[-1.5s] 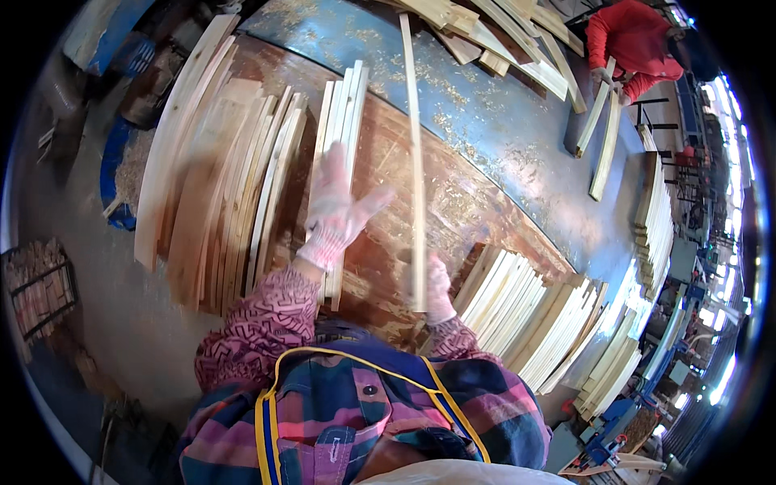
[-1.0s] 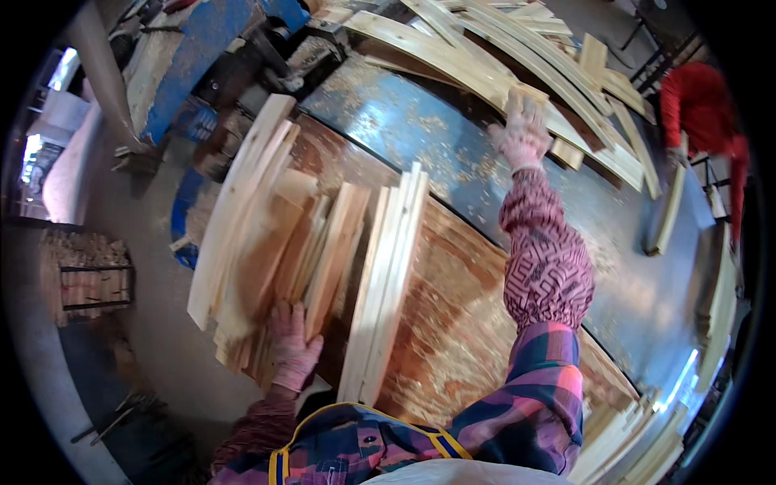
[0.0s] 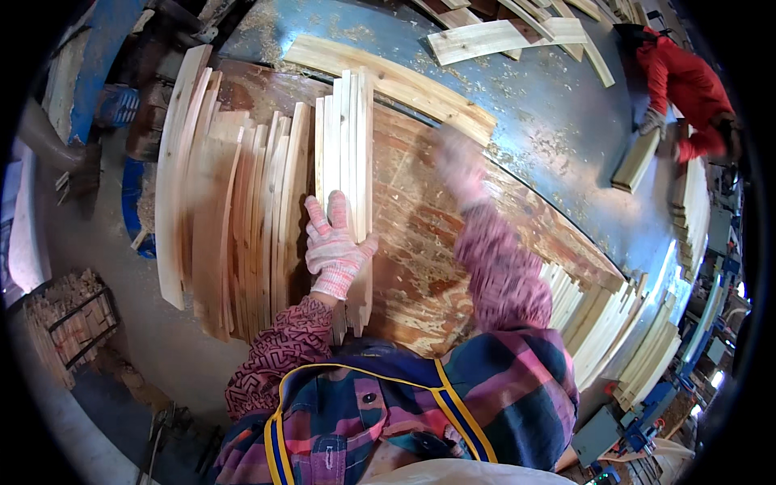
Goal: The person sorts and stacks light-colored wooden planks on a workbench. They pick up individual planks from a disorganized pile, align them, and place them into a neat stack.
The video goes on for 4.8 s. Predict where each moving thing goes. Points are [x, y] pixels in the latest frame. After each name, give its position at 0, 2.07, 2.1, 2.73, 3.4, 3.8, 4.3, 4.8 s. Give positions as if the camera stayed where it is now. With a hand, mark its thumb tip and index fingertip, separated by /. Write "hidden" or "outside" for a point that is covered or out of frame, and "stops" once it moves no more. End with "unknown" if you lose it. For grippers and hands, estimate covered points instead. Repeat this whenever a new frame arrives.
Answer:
reddish wooden plank: hidden [372, 8] [372, 8] [456, 123] [435, 187] [428, 189] [434, 216] [468, 204]
pale wooden plank: hidden hidden hidden hidden [462, 27] [452, 14] [474, 225] [466, 159]
yellowish wooden plank: hidden hidden hidden hidden hidden hidden [460, 13] [434, 8]
left hand: [376, 242]/[330, 191] [387, 264]/[341, 216] [387, 265]/[342, 217] [388, 261]/[348, 212] [427, 229]/[406, 203] [417, 246]/[399, 210] [412, 222]/[406, 217] [455, 216]/[437, 198]
right hand: [431, 163]/[433, 142] [431, 129]/[433, 117] [431, 106]/[433, 88] [510, 197]/[484, 193] [438, 266]/[435, 228] [490, 57]/[491, 45] [531, 128]/[526, 131] [490, 78]/[509, 52]

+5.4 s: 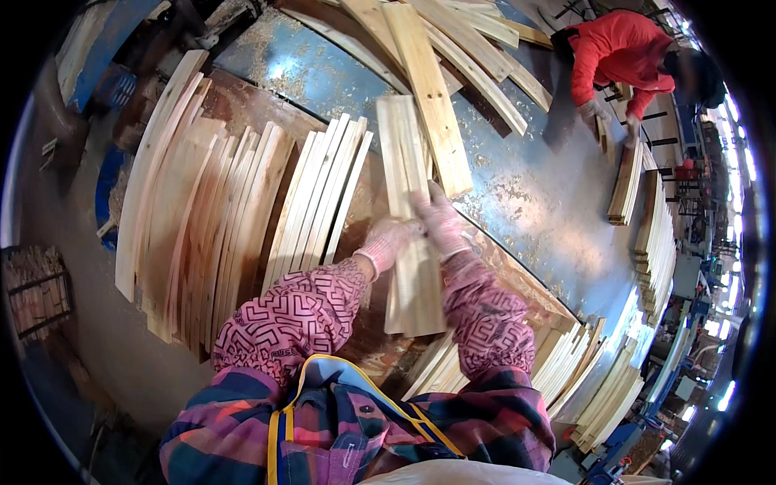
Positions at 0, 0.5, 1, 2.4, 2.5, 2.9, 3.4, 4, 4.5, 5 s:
reddish wooden plank: [417, 224] [315, 182] [255, 246] [319, 256] [319, 256] [319, 256] [319, 256] hidden hidden hidden
pale wooden plank: [405, 206] [298, 175] [247, 238] [307, 253] [307, 253] [307, 253] [307, 253] hidden hidden hidden
yellowish wooden plank: [432, 97] [444, 95] [414, 237] [355, 259] [355, 259] [355, 259] [355, 259] [355, 259] hidden hidden
tan wooden plank: hidden hidden hidden [320, 165] [285, 174] [270, 212] [275, 215] stops
pale wooden plank: hidden hidden hidden [444, 95] [444, 95] [436, 85] [370, 249] stops
knotty wooden plank: hidden hidden hidden [349, 54] [349, 54] [349, 54] [349, 54] [376, 56] [368, 152] [290, 219]
left hand: [416, 225]/[411, 228] [299, 230]/[291, 211] [255, 273]/[230, 237] [310, 183]/[328, 148] [260, 198]/[264, 171] [253, 275]/[230, 246] [331, 294]/[295, 244] [331, 302]/[287, 249] [359, 167]/[362, 172] [279, 301]/[262, 277]
right hand: [421, 192]/[432, 187] [447, 163]/[459, 142] [403, 270]/[388, 273] [438, 192]/[432, 151] [433, 162]/[436, 124] [464, 125]/[466, 114] [376, 272]/[376, 261] [431, 105]/[439, 96] [432, 166]/[410, 185] [494, 123]/[498, 125]

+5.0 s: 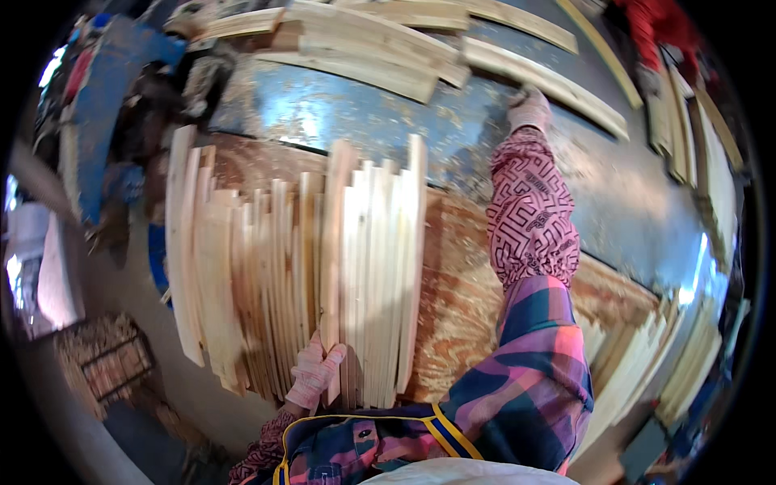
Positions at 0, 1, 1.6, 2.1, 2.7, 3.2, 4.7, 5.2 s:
knotty wooden plank: [333, 261] [360, 272] stops
pale wooden plank: [376, 36] [413, 70] [439, 272] [439, 285] stops
knotty wooden plank: hidden hidden [341, 61] [332, 40] [479, 232] [457, 270] [438, 306] [438, 306]
knotty wooden plank: hidden hidden hidden hidden hidden hidden [383, 97] [451, 309]
left hand: [339, 346]/[319, 324] [363, 335]/[335, 313] [356, 311]/[337, 284] [355, 323]/[334, 302] [360, 306]/[337, 288] [357, 309]/[339, 289] [347, 335]/[312, 302] [350, 327]/[350, 296]
right hand: [521, 95]/[525, 95] [465, 106]/[476, 74] [429, 364]/[435, 341] [425, 69]/[423, 33] [531, 328]/[495, 320] [435, 347]/[440, 342] [458, 116]/[448, 119] [458, 381]/[456, 344]

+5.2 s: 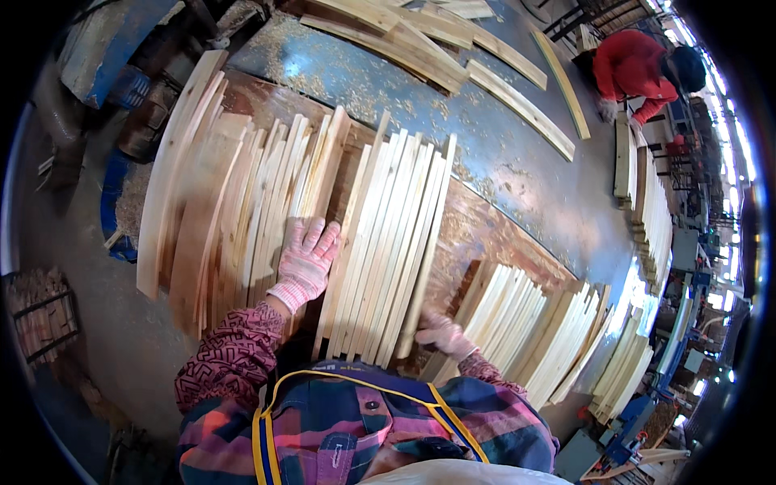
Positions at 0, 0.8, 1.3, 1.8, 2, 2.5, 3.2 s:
tan wooden plank: [388, 51] [421, 90] [465, 171] [610, 360] hidden hidden hidden
yellowish wooden plank: [346, 10] [346, 10] [346, 10] [346, 10] [346, 10] outside [496, 162]
left hand: [326, 267]/[334, 235] [320, 265]/[321, 237] [319, 255]/[322, 238] [314, 251]/[314, 236] [313, 245]/[316, 224] [324, 270]/[323, 252] [304, 228]/[312, 212]
right hand: [421, 330]/[418, 296] [469, 138]/[459, 127] [490, 235]/[484, 224] [596, 390]/[598, 385] [619, 289]/[633, 283] [374, 38]/[387, 12] [517, 253]/[518, 241]

